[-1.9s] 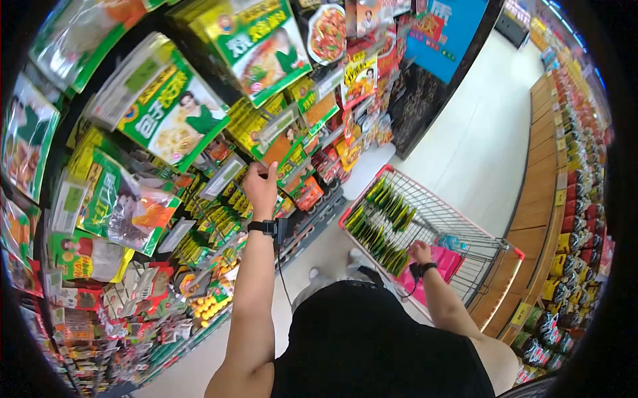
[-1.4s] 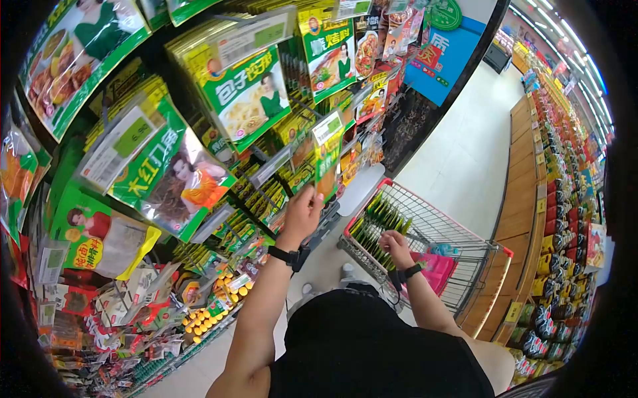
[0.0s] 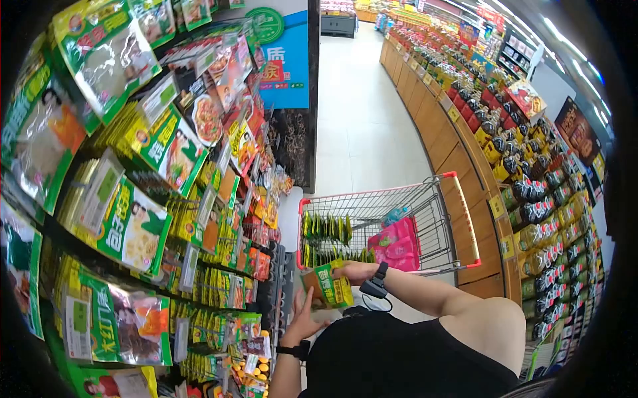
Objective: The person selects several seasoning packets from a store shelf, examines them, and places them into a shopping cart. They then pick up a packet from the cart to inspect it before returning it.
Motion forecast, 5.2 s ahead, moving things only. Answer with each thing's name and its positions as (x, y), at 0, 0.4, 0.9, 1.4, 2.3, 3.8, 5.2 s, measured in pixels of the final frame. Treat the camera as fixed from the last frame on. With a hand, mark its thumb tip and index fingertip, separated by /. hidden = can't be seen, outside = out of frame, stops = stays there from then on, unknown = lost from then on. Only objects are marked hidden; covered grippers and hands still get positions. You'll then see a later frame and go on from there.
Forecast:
green and yellow chili seasoning packet: (327, 286) (313, 285) (329, 268) (356, 235) (362, 221) (385, 215) (378, 222)
left hand: (319, 314)/(311, 287) (302, 301)/(297, 291) (324, 281)/(321, 276) (332, 262)/(332, 255) (338, 274)/(333, 272) (343, 268)/(339, 267) (350, 282)/(347, 282)
right hand: (332, 276)/(324, 277) (318, 266)/(311, 272) (332, 235)/(331, 258) (361, 233)/(357, 238) (363, 222)/(368, 227) (389, 215)/(394, 209) (372, 228)/(378, 227)

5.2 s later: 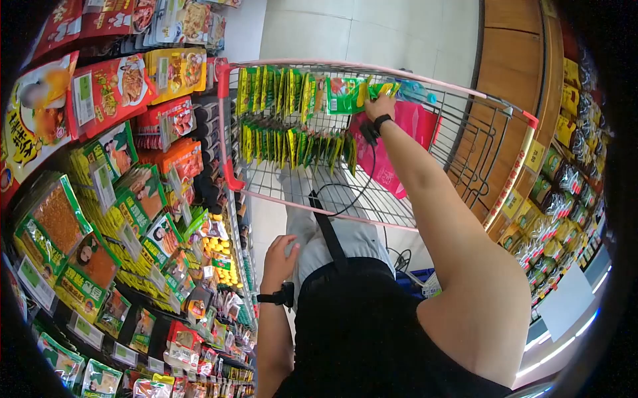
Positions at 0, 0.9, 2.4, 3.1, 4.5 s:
green and yellow chili seasoning packet: (380, 92) (332, 99) (319, 97) (324, 98) hidden
green and yellow chili seasoning packet: (92, 274) (92, 274) (92, 274) (92, 274) (108, 265)
left hand: (297, 246)/(295, 239) (287, 251)/(284, 242) (294, 244)/(294, 238) (289, 244)/(287, 239) (249, 288)/(248, 284)
right hand: (367, 100)/(378, 99) (324, 113)/(332, 115) (323, 83)/(326, 78) (327, 93)/(335, 85) (97, 267)/(109, 230)

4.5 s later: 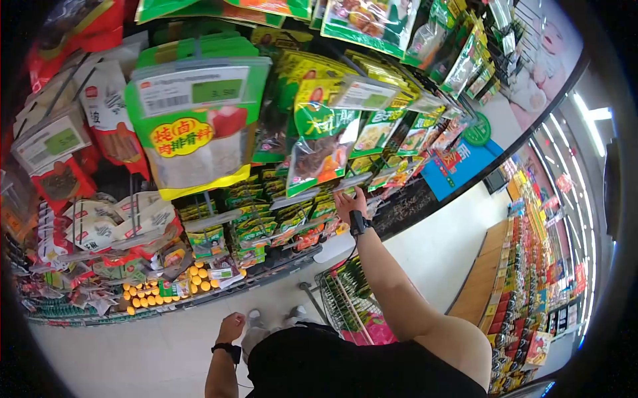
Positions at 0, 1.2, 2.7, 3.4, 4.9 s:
green and yellow chili seasoning packet: (348, 192) (344, 272) (414, 302) (408, 308) (355, 265)
left hand: (245, 320)/(243, 318) (331, 305)/(332, 297) (400, 315)/(399, 311) (401, 322)/(395, 315) (337, 267)/(330, 255)
right hand: (357, 186)/(343, 194) (357, 283)/(356, 280) (407, 319)/(409, 305) (404, 319)/(400, 316) (370, 265)/(359, 265)

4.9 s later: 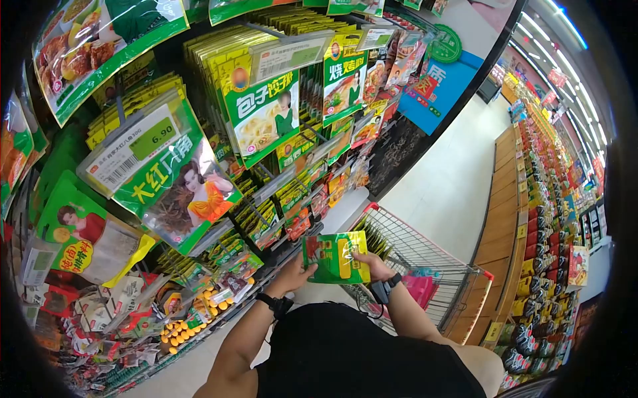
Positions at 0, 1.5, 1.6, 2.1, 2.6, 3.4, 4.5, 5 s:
green and yellow chili seasoning packet: (336, 258) (403, 264) (402, 264) (386, 263) (388, 259) (390, 257) hidden hidden
left hand: (316, 266)/(309, 252) (373, 293)/(370, 290) (370, 296)/(367, 293) (364, 302)/(359, 299) (362, 303)/(358, 301) (347, 284)/(343, 280) (297, 187)/(281, 178) (302, 182)/(292, 180)
right hand: (353, 254)/(343, 254) (404, 263)/(403, 265) (401, 260)/(403, 263) (385, 262)/(386, 266) (386, 259)/(388, 262) (392, 274)/(390, 275) (398, 258)/(396, 262) (402, 271)/(400, 271)

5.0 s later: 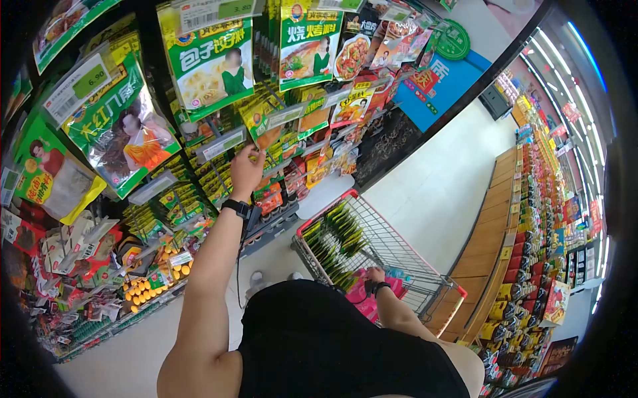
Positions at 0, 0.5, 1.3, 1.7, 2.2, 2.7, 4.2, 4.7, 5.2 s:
green and yellow chili seasoning packet: (262, 121) (278, 144) (314, 202) (316, 198) (340, 193) (316, 210) (336, 211) (312, 206) (310, 207)
left hand: (264, 151)/(256, 148) (265, 165)/(263, 173) (304, 226)/(302, 219) (308, 227)/(304, 218) (327, 249)/(321, 218) (308, 238)/(308, 232) (315, 243)/(306, 213) (290, 224)/(295, 225) (287, 223)/(295, 225)
right hand: (369, 267)/(367, 267) (351, 235)/(349, 236) (328, 224)/(323, 216) (333, 226)/(332, 220) (328, 229)/(324, 220) (333, 234)/(328, 226) (325, 235)/(323, 226) (326, 223)/(327, 220) (336, 218)/(328, 220)

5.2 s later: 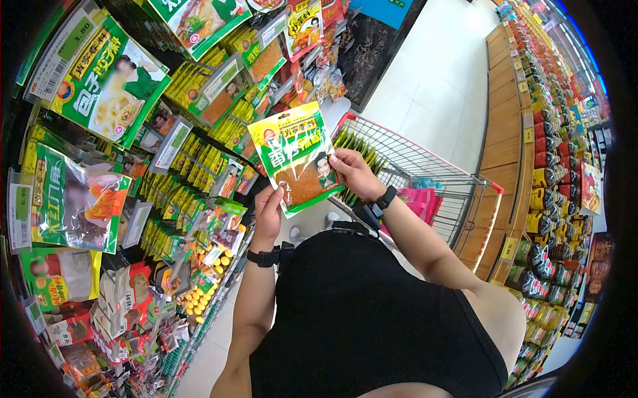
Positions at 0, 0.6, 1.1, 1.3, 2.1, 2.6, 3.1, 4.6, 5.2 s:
green and yellow chili seasoning packet: (297, 158) (287, 147) (325, 148) (320, 158) (400, 172) (407, 173) (387, 179) stops
left hand: (280, 186)/(290, 183) (299, 184)/(292, 179) (293, 175)/(287, 164) (296, 183)/(298, 170) (329, 190)/(328, 185) (340, 197)/(340, 193) (312, 212)/(316, 211) (315, 216)/(319, 216) (317, 216)/(321, 215)
right hand: (331, 158)/(323, 163) (330, 171)/(316, 156) (335, 170)/(324, 160) (367, 178)/(334, 169) (413, 174)/(411, 169) (412, 173)/(412, 173) (391, 178)/(392, 179) (387, 178)/(386, 179) (386, 178)/(384, 180)

